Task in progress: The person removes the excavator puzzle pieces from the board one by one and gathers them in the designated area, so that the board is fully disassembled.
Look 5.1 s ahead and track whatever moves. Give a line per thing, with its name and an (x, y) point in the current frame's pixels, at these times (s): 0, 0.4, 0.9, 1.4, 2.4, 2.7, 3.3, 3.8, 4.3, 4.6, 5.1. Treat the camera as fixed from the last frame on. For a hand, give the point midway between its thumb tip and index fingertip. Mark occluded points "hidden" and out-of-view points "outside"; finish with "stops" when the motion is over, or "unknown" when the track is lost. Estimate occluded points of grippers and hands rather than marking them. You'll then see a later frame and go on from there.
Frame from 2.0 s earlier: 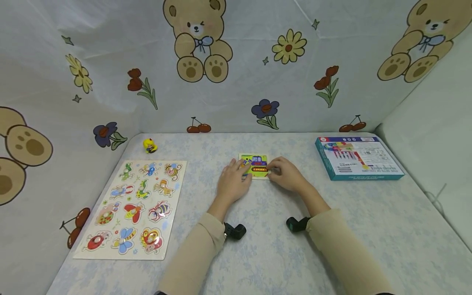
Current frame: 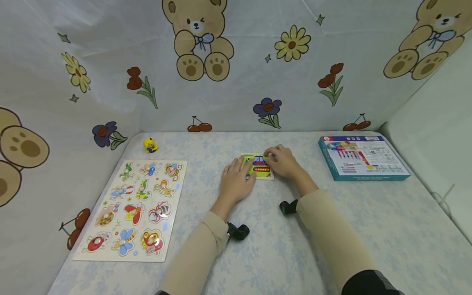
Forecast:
right hand: (268, 157) (268, 157) (268, 159) (266, 166) (257, 174) stops

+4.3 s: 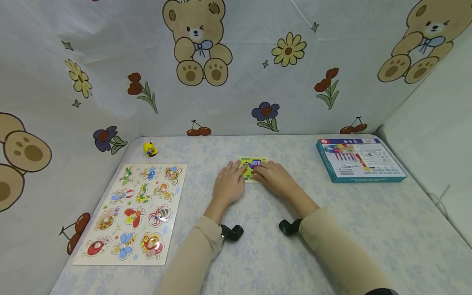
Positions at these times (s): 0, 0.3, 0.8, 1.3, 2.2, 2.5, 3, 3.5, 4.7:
mostly green puzzle piece: hidden hidden (254, 174) (254, 173) (256, 174) (257, 174) (278, 175) (294, 178) hidden
right hand: (257, 175) (257, 174) (257, 174) (257, 172) (257, 174) (258, 175) (282, 175) (297, 178) (264, 178)

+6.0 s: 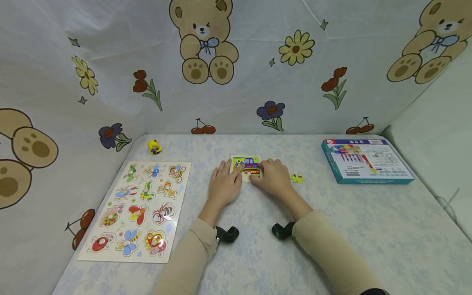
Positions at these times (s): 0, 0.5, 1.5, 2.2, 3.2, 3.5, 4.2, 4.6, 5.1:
right hand: (258, 172) (259, 176) (255, 176) (253, 177) (247, 172) (255, 176) stops

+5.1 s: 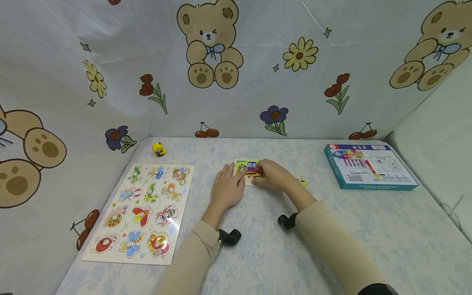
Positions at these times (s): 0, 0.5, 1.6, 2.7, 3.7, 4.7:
green corner puzzle piece with orange track: (257, 175) (258, 175) (258, 177) (309, 176) (319, 182) (318, 183)
right hand: (258, 179) (258, 179) (260, 180) (309, 179) (319, 187) (267, 173)

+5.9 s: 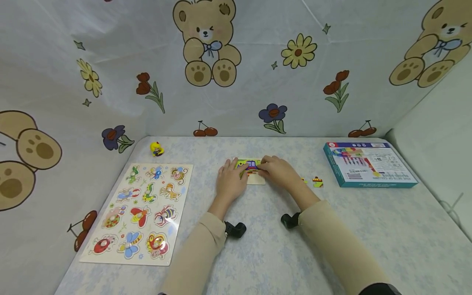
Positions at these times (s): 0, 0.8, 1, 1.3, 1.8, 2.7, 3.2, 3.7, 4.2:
purple and green puzzle piece: (257, 169) (257, 168) (257, 168) (258, 167) (258, 168) (311, 167) (314, 169) stops
right hand: (261, 171) (261, 168) (261, 168) (262, 169) (264, 169) (316, 168) (319, 172) (314, 170) (274, 166)

